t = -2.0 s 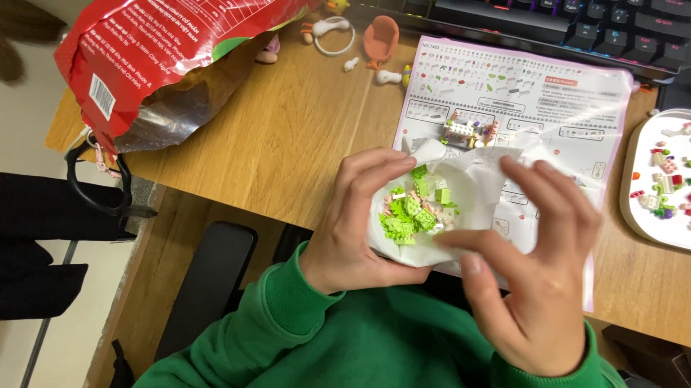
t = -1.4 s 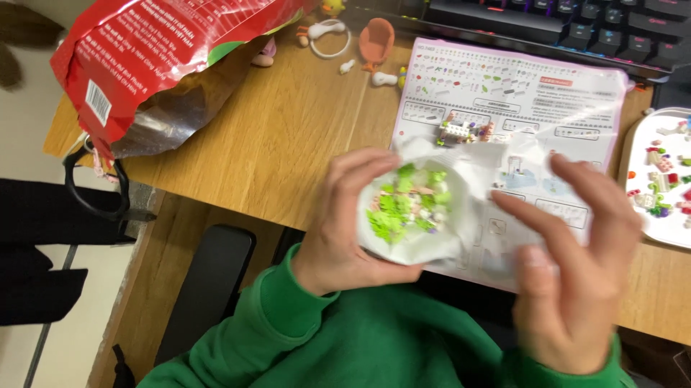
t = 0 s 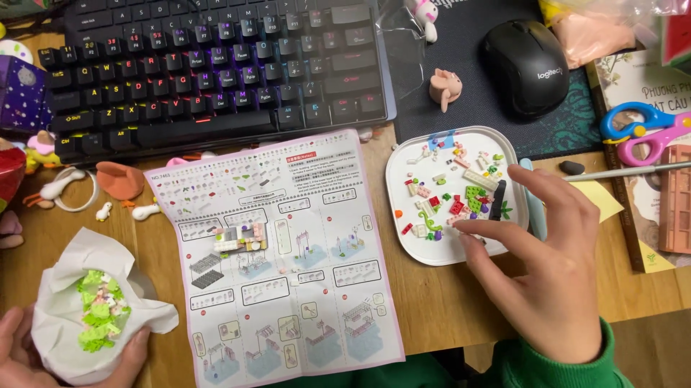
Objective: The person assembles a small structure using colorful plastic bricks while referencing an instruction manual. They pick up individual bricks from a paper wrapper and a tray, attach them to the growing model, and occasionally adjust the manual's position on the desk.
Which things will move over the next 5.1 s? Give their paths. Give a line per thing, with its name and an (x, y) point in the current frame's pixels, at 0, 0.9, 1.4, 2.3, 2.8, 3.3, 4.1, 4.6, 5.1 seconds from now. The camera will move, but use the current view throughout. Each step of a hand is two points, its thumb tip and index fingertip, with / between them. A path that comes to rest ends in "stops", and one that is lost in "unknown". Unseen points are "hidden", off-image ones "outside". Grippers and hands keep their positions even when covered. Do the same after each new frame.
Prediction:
left hand: (142, 326)/(11, 312) (147, 328)/(20, 314) (148, 325)/(18, 312) (154, 330)/(23, 314) (153, 321)/(16, 313) (145, 326)/(10, 318) (139, 333)/(6, 323) (135, 329)/(9, 325) (128, 322)/(19, 319)
right hand: (467, 235)/(461, 228) (455, 211)/(445, 193) (500, 216)/(487, 198) (495, 167)/(494, 160) unknown

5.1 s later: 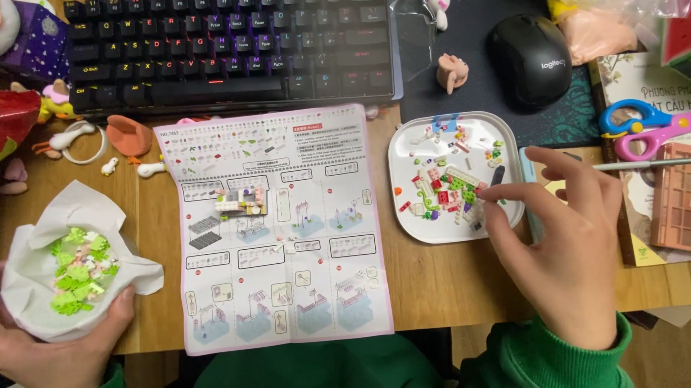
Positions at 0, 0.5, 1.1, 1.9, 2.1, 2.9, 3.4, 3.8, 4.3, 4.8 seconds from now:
white paper-lined cup of green and pink bricks: (78, 267) (84, 266) (85, 266) (43, 291) (76, 298) (206, 354) (196, 370) (191, 383) (191, 379) (87, 341)
left hand: (121, 282)/(14, 264) (131, 284)/(29, 263) (133, 286)/(19, 256) (100, 314)/outside (130, 332)/outside (242, 387)/(147, 323) outside/(142, 341) outside/(139, 341) outside/(136, 329) (137, 382)/outside
right hand: (491, 205)/(486, 197) (487, 215)/(483, 187) (490, 209)/(478, 178) (521, 239)/(500, 214) (501, 269)/(475, 247) (233, 380)/(201, 369) (222, 382)/(196, 380) (187, 369)/(183, 377) (198, 371)/(200, 367) (318, 247)/(328, 239)

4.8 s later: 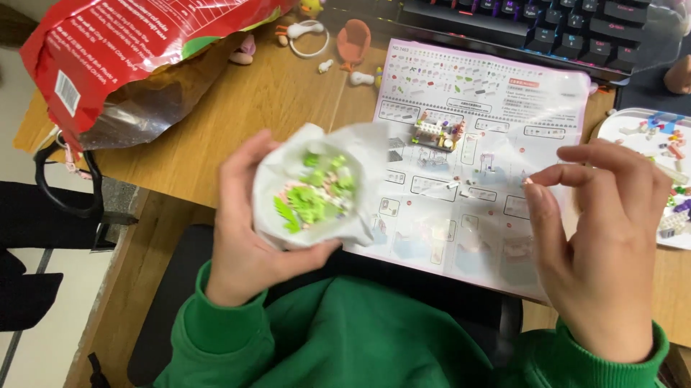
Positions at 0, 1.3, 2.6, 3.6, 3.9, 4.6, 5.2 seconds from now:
white paper-lined cup of green and pink bricks: (315, 190) (316, 176) (415, 235) (371, 209) (371, 212) (383, 222) (393, 227)
left hand: (335, 241)/(268, 137) (334, 224)/(268, 129) (421, 291)/(397, 183) (384, 263)/(337, 160) (386, 265)/(338, 164) (397, 278)/(360, 174) (398, 276)/(377, 183)
right hand: (533, 183)/(547, 178) (462, 208)/(454, 178) (455, 242)/(448, 232) (467, 200)/(476, 193) (452, 213)/(450, 191) (388, 268)/(374, 251) (373, 236)/(378, 233)

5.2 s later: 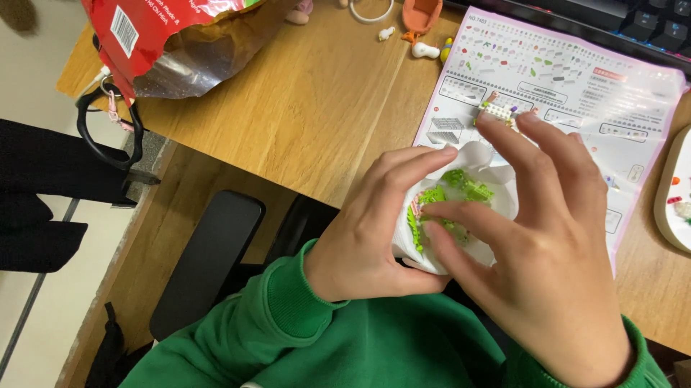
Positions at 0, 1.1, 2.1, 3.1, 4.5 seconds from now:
white paper-lined cup of green and pink bricks: (453, 207) (456, 203) (441, 191) (447, 196) (380, 140)
left hand: (448, 260)/(446, 157) (443, 255)/(447, 155) (444, 248)/(419, 133) (447, 257)/(428, 145) (399, 198)/(332, 89)
right hand: (430, 214)/(437, 211) (438, 188)/(452, 204) (468, 220)/(454, 197) (474, 209)/(464, 205) (572, 193)/(589, 194)

